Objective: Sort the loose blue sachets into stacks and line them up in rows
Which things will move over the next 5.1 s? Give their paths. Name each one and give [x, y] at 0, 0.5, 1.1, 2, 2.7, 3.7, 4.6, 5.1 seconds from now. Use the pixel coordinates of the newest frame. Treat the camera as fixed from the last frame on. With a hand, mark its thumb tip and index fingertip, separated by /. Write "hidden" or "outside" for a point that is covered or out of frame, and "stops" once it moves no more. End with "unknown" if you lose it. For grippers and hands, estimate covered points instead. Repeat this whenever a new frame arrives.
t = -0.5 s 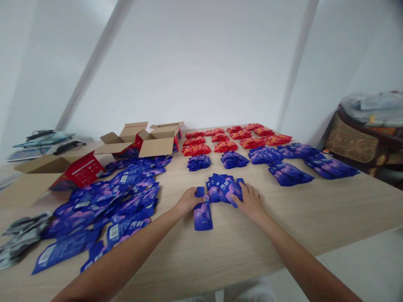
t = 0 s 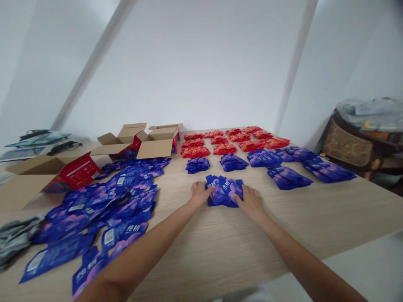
stack of blue sachets: [224, 191] [220, 188] [225, 191] [211, 187] [212, 186] [213, 185] [213, 188] [213, 189]
right hand: [236, 194]/[243, 186] [228, 193]/[233, 185] [234, 188]/[242, 179] [216, 192]/[219, 175] [215, 198]/[221, 170] [212, 204]/[217, 173] [212, 198]/[219, 175] [212, 199]/[221, 171]

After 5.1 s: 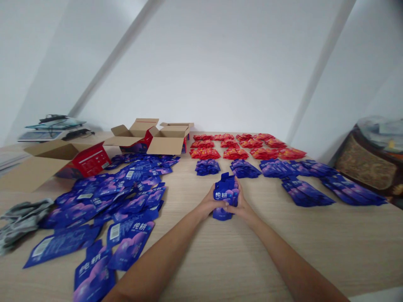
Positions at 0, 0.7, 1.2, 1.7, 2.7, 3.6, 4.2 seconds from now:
stack of blue sachets: [225, 195] [226, 195] [226, 192] [227, 192] [227, 195] [264, 193] [261, 193]
left hand: [228, 206]/[224, 185] [226, 196]/[220, 185] [224, 189]/[223, 183] stops
right hand: [225, 207]/[235, 177] [221, 207]/[233, 183] [221, 206]/[232, 184] [221, 205]/[231, 184] [220, 208]/[230, 182] [260, 193]/[263, 180] [267, 189]/[264, 184]

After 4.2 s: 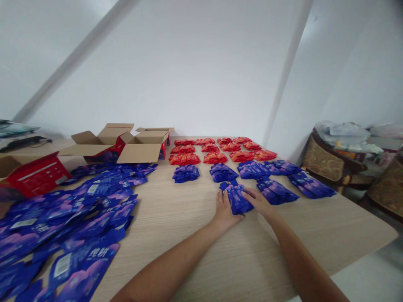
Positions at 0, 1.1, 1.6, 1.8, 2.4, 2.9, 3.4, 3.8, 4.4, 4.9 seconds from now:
left hand: [244, 218]/[227, 189] [236, 210]/[229, 186] [235, 205]/[225, 191] [238, 216]/[225, 191] [238, 215]/[224, 189] [237, 216]/[224, 190] [240, 216]/[228, 191] stops
right hand: [242, 192]/[240, 188] [246, 193]/[244, 193] [247, 191]/[243, 190] [247, 191]/[243, 190] [236, 187]/[234, 184] [231, 186]/[228, 185] [245, 188]/[241, 184] [247, 194]/[243, 194] [247, 193]/[247, 198] [247, 195]/[246, 196]

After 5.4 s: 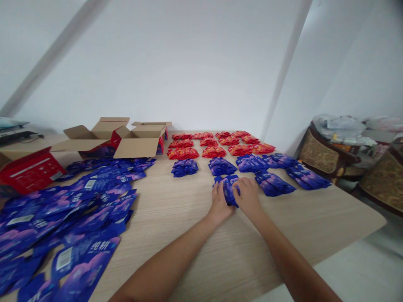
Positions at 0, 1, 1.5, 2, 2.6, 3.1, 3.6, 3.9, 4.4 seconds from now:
right hand: [236, 187]/[235, 187] [244, 174]/[240, 173] [247, 177]/[244, 178] unknown

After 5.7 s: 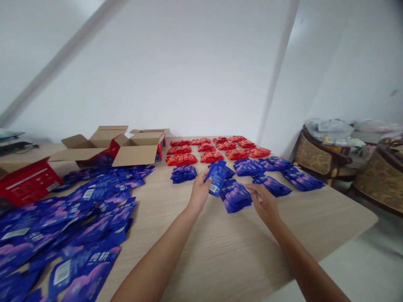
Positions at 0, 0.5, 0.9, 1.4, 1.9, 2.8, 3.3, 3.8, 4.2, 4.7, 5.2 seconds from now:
blue sachet: [217, 179] [233, 192] [253, 183] [240, 190] hidden hidden hidden hidden hidden hidden hidden
blue sachet: hidden hidden hidden hidden hidden hidden hidden hidden hidden [129, 184] [154, 226]
left hand: [215, 177]/[215, 171] [235, 190]/[237, 194] [225, 194]/[225, 188] [235, 202]/[230, 190] [236, 201]/[228, 189] unknown
right hand: [251, 192]/[245, 187] [239, 186]/[235, 187] [252, 175]/[250, 178] [245, 185]/[240, 184] [243, 186]/[238, 186] [245, 186]/[240, 184] [250, 180]/[248, 180] [225, 186]/[228, 191] [187, 212]/[181, 207] [189, 213]/[181, 210] [189, 198]/[186, 198]

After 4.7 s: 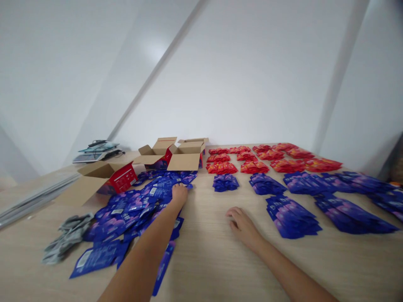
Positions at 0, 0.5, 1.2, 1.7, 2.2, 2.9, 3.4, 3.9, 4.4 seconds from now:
blue sachet: [187, 186] [248, 230] [233, 221] [233, 217] [235, 213] [238, 216] [246, 221] stops
blue sachet: hidden hidden hidden hidden hidden [186, 199] [225, 210] [230, 210] [241, 205]
left hand: [185, 189]/[186, 190] [225, 217]/[237, 214] [228, 201]/[228, 205] [240, 215]/[237, 216] [240, 217]/[237, 218] [202, 207]/[194, 200] [226, 212]/[219, 205] [223, 212]/[229, 210] [244, 213]/[241, 230]
right hand: [234, 223]/[226, 219] [236, 208]/[231, 206] [231, 213]/[230, 218] [235, 212]/[236, 211] [242, 209]/[242, 210] [234, 225]/[239, 209] [240, 220]/[242, 208] [237, 215]/[234, 201] [252, 202]/[252, 209]

